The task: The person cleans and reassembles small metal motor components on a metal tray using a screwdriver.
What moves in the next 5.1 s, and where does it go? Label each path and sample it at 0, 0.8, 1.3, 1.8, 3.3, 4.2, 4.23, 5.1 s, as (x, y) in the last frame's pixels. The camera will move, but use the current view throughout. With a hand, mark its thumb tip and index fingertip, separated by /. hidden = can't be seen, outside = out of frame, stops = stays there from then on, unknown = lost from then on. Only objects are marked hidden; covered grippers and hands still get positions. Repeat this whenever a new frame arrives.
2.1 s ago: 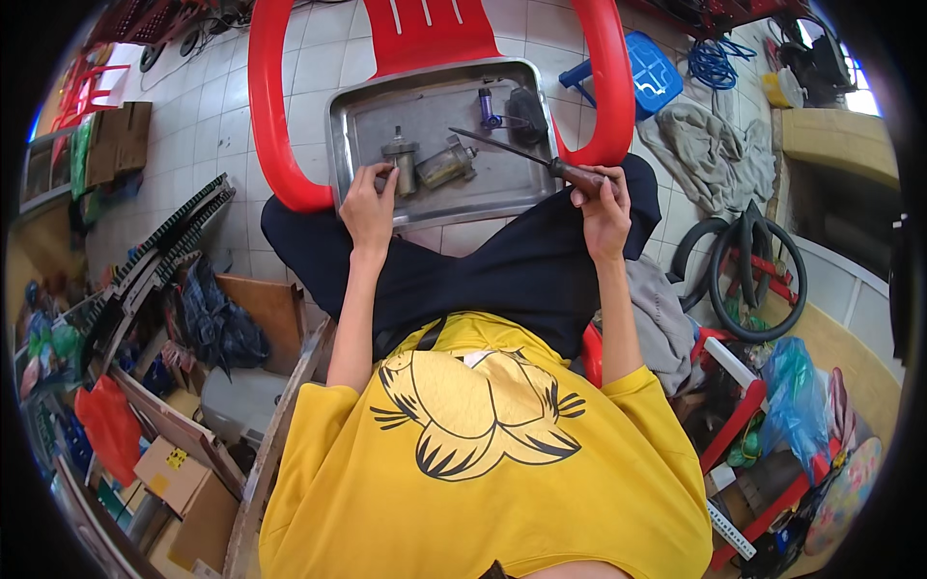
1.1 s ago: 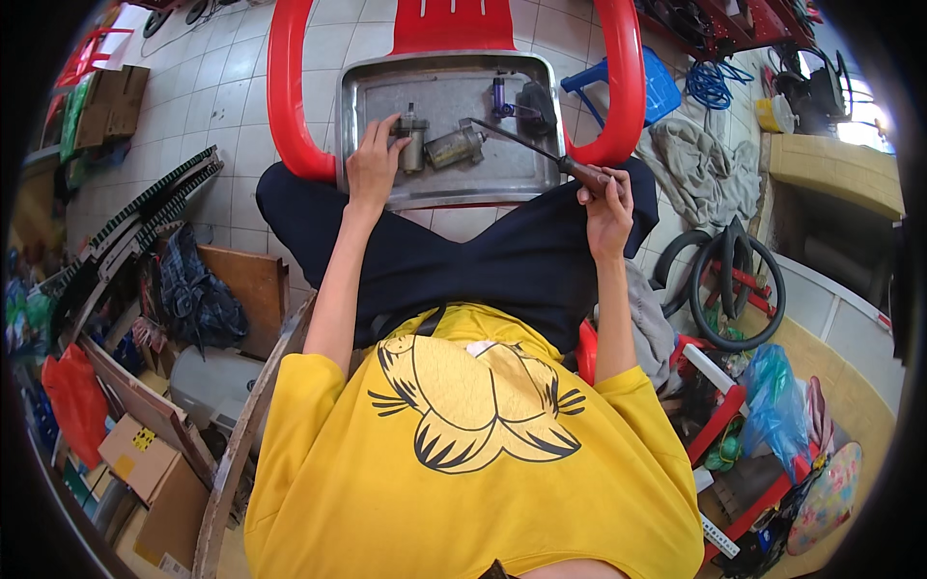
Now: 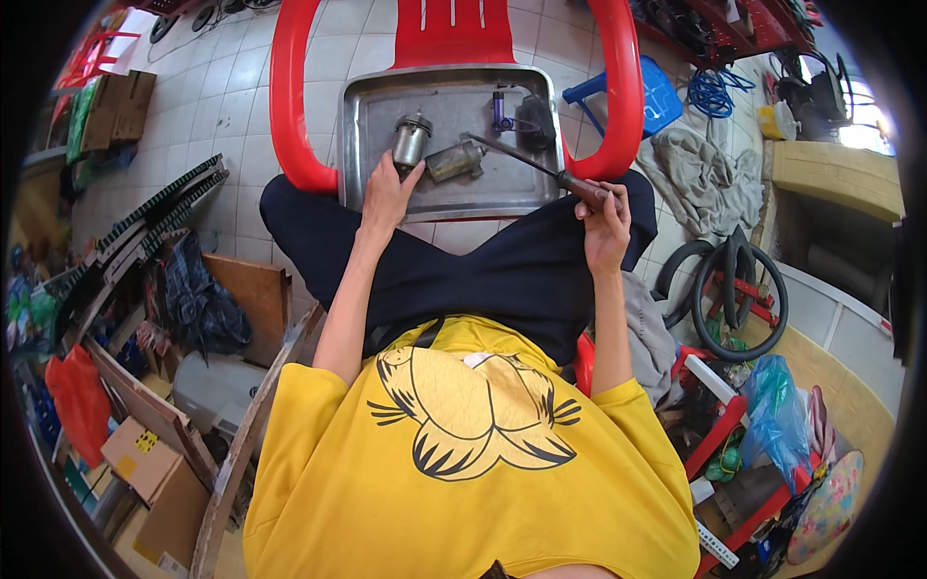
screwdriver with red and black handle: (556, 177) (506, 188) (480, 165) (456, 121) (424, 125) (416, 105) (416, 105) (403, 120)
left hand: (422, 163)/(391, 153) (423, 171)/(392, 169) (421, 143)/(389, 147) (421, 131)/(393, 128) (432, 140)/(404, 131) (434, 142)/(405, 129) (434, 142)/(405, 130) (430, 144)/(396, 143)
right hand: (613, 195)/(603, 184) (537, 218)/(551, 200) (502, 201)/(519, 176) (473, 162)/(483, 127) (441, 183)/(420, 147) (425, 143)/(432, 114) (424, 143)/(429, 116) (423, 154)/(410, 135)

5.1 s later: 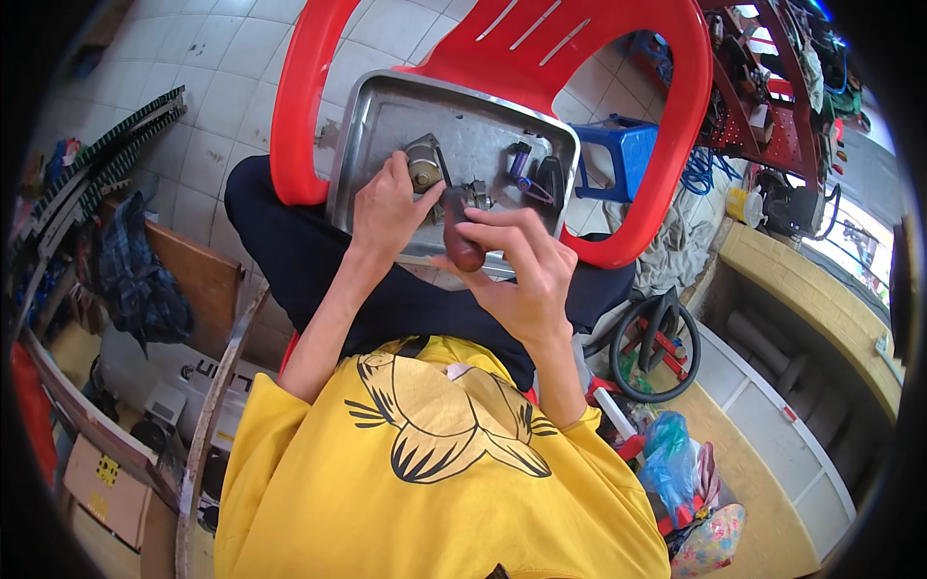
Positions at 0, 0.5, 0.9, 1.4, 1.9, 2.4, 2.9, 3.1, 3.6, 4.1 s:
screwdriver with red and black handle: (453, 198) (451, 202) (463, 193) (459, 203) (464, 204) (467, 213) stops
right hand: (463, 244)/(463, 230) (458, 247)/(464, 230) (450, 243)/(459, 217) (445, 255)/(453, 231) (450, 255)/(463, 240) (444, 272)/(463, 253) (448, 283)/(465, 246) (465, 262)/(479, 238) (457, 267)/(474, 246) (459, 271)/(477, 242)

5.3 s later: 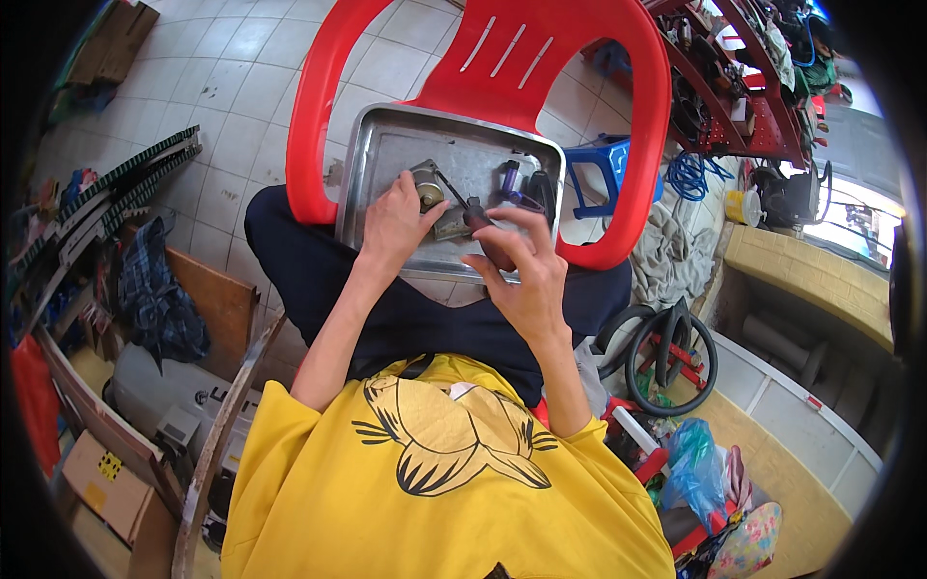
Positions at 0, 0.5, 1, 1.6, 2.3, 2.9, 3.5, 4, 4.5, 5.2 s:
screwdriver with red and black handle: (472, 216) (470, 217) (467, 220) (463, 217) (458, 217) (457, 216) (458, 216) (456, 214) stops
right hand: (467, 257)/(482, 235) (463, 272)/(479, 243) (463, 267)/(471, 238) (448, 267)/(462, 247) (456, 270)/(465, 246) (452, 264)/(463, 241) (456, 263)/(464, 236) (453, 264)/(458, 248) (452, 265)/(458, 241) (445, 246)/(470, 238)

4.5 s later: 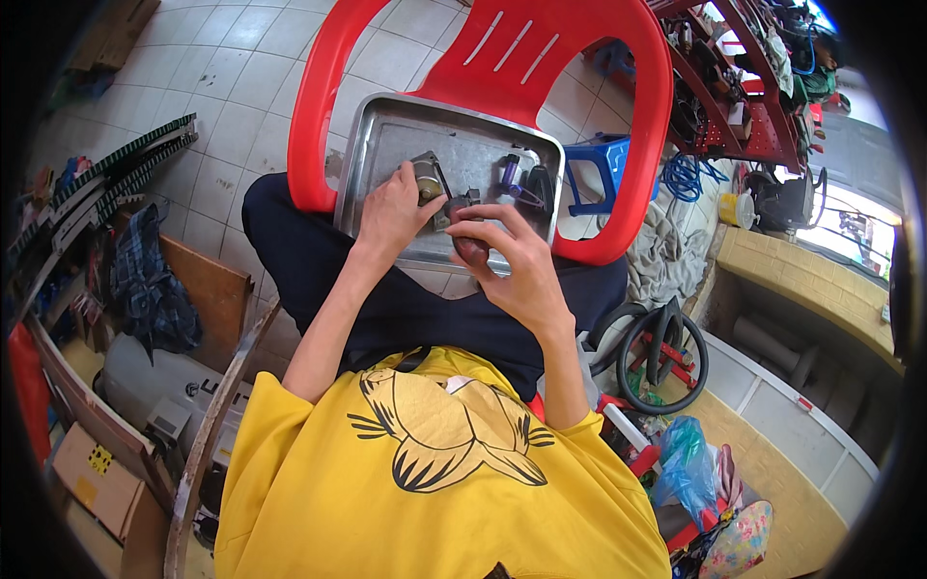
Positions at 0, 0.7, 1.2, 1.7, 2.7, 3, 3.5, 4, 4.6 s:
screwdriver with red and black handle: (456, 207) (453, 205) (458, 207) (467, 206) (448, 215) (462, 213) (551, 281) (542, 291) (541, 302)
metal cylindrical motor with brass-colored cap: (426, 179) (428, 180) (429, 180) (430, 182) (425, 182) (418, 182) (394, 166) stops
left hand: (442, 199)/(408, 177) (439, 203)/(411, 178) (443, 202)/(412, 177) (446, 203)/(413, 180) (438, 206)/(408, 184) (436, 201)/(402, 185) (399, 170)/(379, 183) (405, 170)/(374, 187) (415, 164)/(376, 151)
right hand: (454, 255)/(462, 230) (447, 236)/(473, 227) (448, 229)/(471, 219) (458, 214)/(480, 217) (445, 243)/(453, 227) (452, 237)/(486, 226) (583, 294)/(582, 282) (575, 306)/(576, 293) (577, 313)/(577, 300)

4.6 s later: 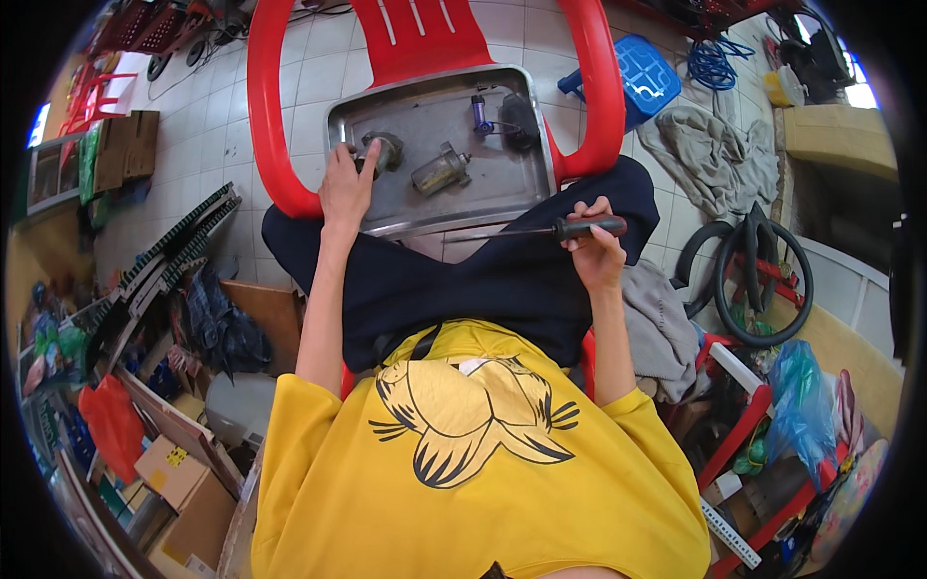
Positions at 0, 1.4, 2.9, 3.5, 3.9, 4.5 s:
left hand: (379, 146)/(350, 151) (465, 96)/(457, 92) (392, 150)/(388, 143) (388, 146)/(392, 124) stops

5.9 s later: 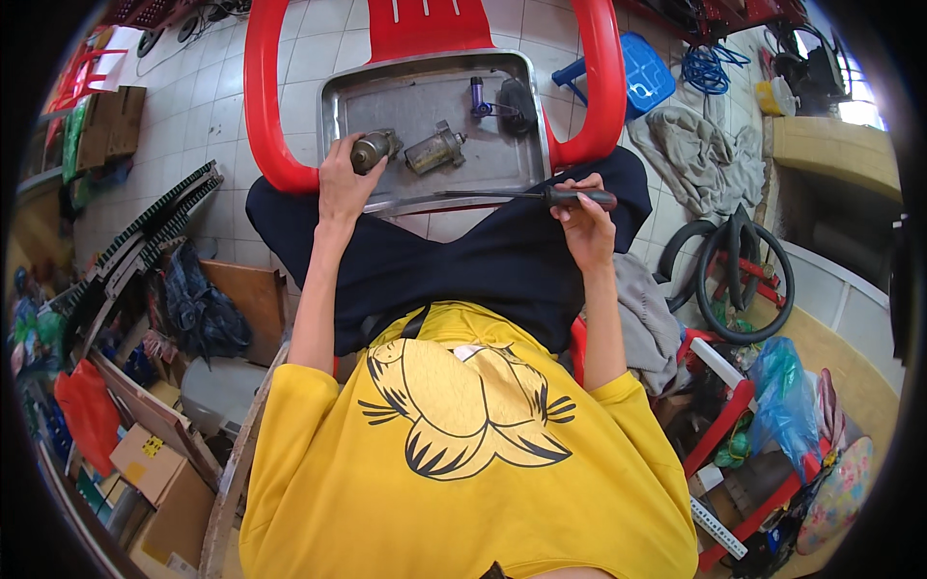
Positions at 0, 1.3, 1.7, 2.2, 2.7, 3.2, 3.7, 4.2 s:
screwdriver with red and black handle: (539, 195) (396, 172) (386, 129) (383, 137) stops
metal cylindrical motor with brass-colored cap: (372, 149) (376, 153) (375, 117) (378, 123) stops
left hand: (382, 158)/(364, 133) (395, 155)/(365, 147) (391, 119)/(363, 111) (391, 127)/(365, 116) stops
right hand: (582, 196)/(583, 187) (404, 208)/(401, 196) (386, 170)/(390, 147) (381, 181)/(384, 155) (384, 181)/(383, 156) (383, 185)/(382, 163) (382, 182)/(386, 156) (404, 185)/(382, 159)

